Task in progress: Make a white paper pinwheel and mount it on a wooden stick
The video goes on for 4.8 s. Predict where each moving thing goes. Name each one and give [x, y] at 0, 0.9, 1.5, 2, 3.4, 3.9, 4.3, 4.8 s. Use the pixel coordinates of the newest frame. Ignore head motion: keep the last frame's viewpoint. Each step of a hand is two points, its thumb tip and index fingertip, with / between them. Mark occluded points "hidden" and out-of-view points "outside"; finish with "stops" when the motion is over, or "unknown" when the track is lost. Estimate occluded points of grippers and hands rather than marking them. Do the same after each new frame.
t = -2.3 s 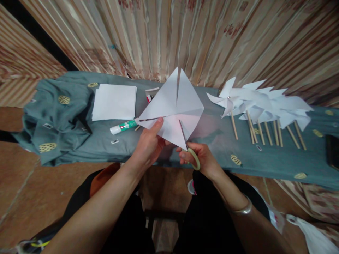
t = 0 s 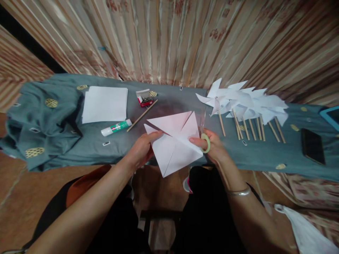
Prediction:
white paper square with diagonal slits: [174, 140] [156, 115] [153, 111] [156, 113] [154, 111] [154, 111] [161, 116] [161, 116]
scissors with pale yellow handles: [202, 134] [188, 135] [181, 148] stops
left hand: [165, 132]/[168, 134] [162, 125]/[156, 113] [158, 123]/[150, 110] [161, 125]/[154, 114] [161, 125]/[153, 118] [161, 125]/[154, 118] [165, 130]/[160, 121] [165, 131]/[161, 120]
right hand: [189, 140]/[189, 133] [179, 135]/[177, 136] [175, 156]/[174, 159] [175, 156]/[173, 159] [173, 165]/[176, 159] [173, 165]/[176, 160] stops

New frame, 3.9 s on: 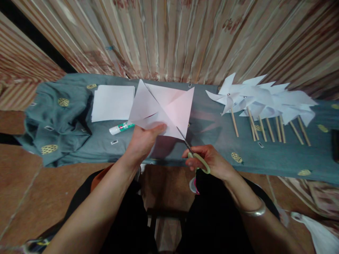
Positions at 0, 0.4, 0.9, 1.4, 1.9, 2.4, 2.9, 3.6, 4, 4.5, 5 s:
white paper square with diagonal slits: [163, 109] [170, 115] [169, 114] [169, 115] [172, 117] [171, 117] [175, 121] [174, 121] [174, 121] [165, 115] [174, 128]
scissors with pale yellow handles: [190, 150] [191, 150] [190, 150] [190, 150] [192, 149] [192, 149] [193, 150] [192, 150] [192, 150] [198, 151] [213, 131]
left hand: [169, 125]/[162, 117] [174, 130]/[169, 119] [174, 130]/[169, 119] [173, 129]/[170, 117] [176, 132]/[173, 121] [177, 133]/[173, 121] [178, 137]/[175, 125] [178, 136]/[175, 125] [177, 136]/[174, 126] [171, 129]/[165, 118] [180, 139]/[176, 130]
right hand: [182, 167]/[185, 161] [182, 164]/[184, 162] [182, 164]/[185, 162] [180, 165]/[183, 162] [180, 163]/[184, 161] [181, 164]/[183, 161] [181, 163]/[182, 160] [181, 163]/[183, 160] [180, 162]/[183, 161] [189, 162]/[190, 154] [212, 139]/[219, 130]

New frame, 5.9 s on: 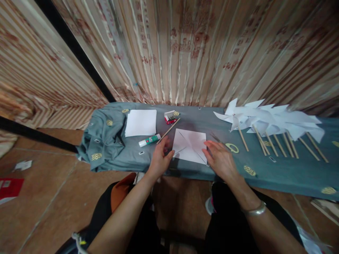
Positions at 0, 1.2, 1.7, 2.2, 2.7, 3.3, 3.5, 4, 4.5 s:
green and white glue stick: [150, 140] [195, 157] [198, 136] [196, 137] stops
clear glue stick cap: [142, 143] [183, 161] hidden hidden hidden [188, 145] stops
left hand: [173, 150]/[168, 136] [193, 165]/[196, 162] [181, 148]/[187, 144] [182, 150]/[189, 147] [184, 151]/[194, 149] [187, 150]/[194, 149] stops
right hand: [204, 149]/[203, 143] [198, 161]/[196, 154] [197, 140]/[200, 134] [194, 142]/[196, 136] [193, 142]/[192, 137] stops

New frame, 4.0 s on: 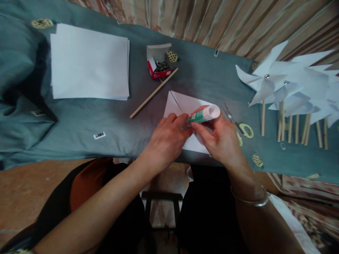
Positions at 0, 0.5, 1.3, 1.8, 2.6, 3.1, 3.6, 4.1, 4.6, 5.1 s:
green and white glue stick: [203, 115] [203, 114] [204, 116] [203, 115] [239, 110] [213, 126] [191, 127] [121, 104] [105, 111] [105, 111]
clear glue stick cap: [186, 125] [186, 125] [185, 125] [185, 125] [188, 121] [175, 130] [170, 131] [103, 118] [87, 122] [87, 122]
left hand: [187, 133]/[193, 131] [184, 134]/[192, 132] [185, 134]/[192, 131] [183, 134]/[194, 130] [179, 134]/[193, 129] [180, 134]/[185, 119] [176, 136]/[181, 122] [122, 118]/[117, 104] [161, 151]/[164, 134] [179, 154]/[186, 148]
right hand: [192, 125]/[194, 113] [193, 123]/[195, 113] [193, 125]/[195, 117] [193, 124]/[193, 113] [232, 111]/[218, 110] [206, 133]/[204, 121] [183, 137]/[185, 124] [220, 128]/[216, 117] [212, 147]/[201, 136] [211, 151]/[201, 141]

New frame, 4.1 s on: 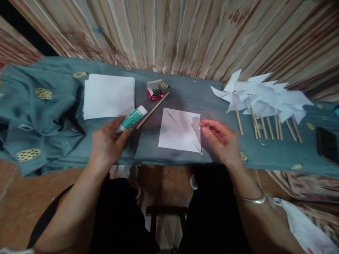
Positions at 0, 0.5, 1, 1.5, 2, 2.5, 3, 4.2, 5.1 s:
white paper square with diagonal slits: [180, 130] [180, 130] [179, 133] [178, 132] [179, 132] [178, 131] [179, 131] [179, 131] [171, 135]
green and white glue stick: [131, 119] [120, 126] stops
clear glue stick cap: [120, 129] [108, 134] stops
left hand: [132, 129]/[128, 120] [161, 150]/[162, 137] [175, 153]/[180, 148] [174, 152]/[181, 142] [175, 154]/[183, 145] [175, 154]/[181, 146] [177, 154]/[183, 146] [176, 154]/[182, 147] [155, 139]/[162, 137]
right hand: [201, 130]/[199, 123] [201, 146]/[192, 139] [200, 149]/[192, 143] [188, 141]/[186, 143] [187, 140]/[185, 141] [187, 143]/[182, 141] [187, 143]/[183, 143] [187, 142]/[178, 135] [197, 137]/[194, 137]

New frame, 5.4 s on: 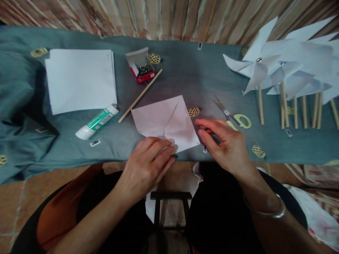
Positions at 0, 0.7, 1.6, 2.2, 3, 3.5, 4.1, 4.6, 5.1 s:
white paper square with diagonal slits: [166, 128] [164, 127] [164, 128] [164, 128] [165, 127] [166, 128] [166, 127] [167, 128] [176, 134]
left hand: [171, 158]/[176, 148] [170, 157]/[173, 149] [168, 161]/[175, 149] [168, 162]/[174, 151] [171, 162]/[174, 153] [170, 160]/[174, 153] [169, 162]/[176, 150] [143, 145]/[153, 134] [181, 166]/[185, 158]
right hand: [201, 132]/[194, 124] [188, 136]/[183, 134] [175, 131]/[172, 134] [174, 131]/[172, 134] [169, 136]/[165, 131] [175, 134]/[165, 130] [176, 106]/[171, 87] [195, 119]/[190, 115] [208, 141]/[207, 135]

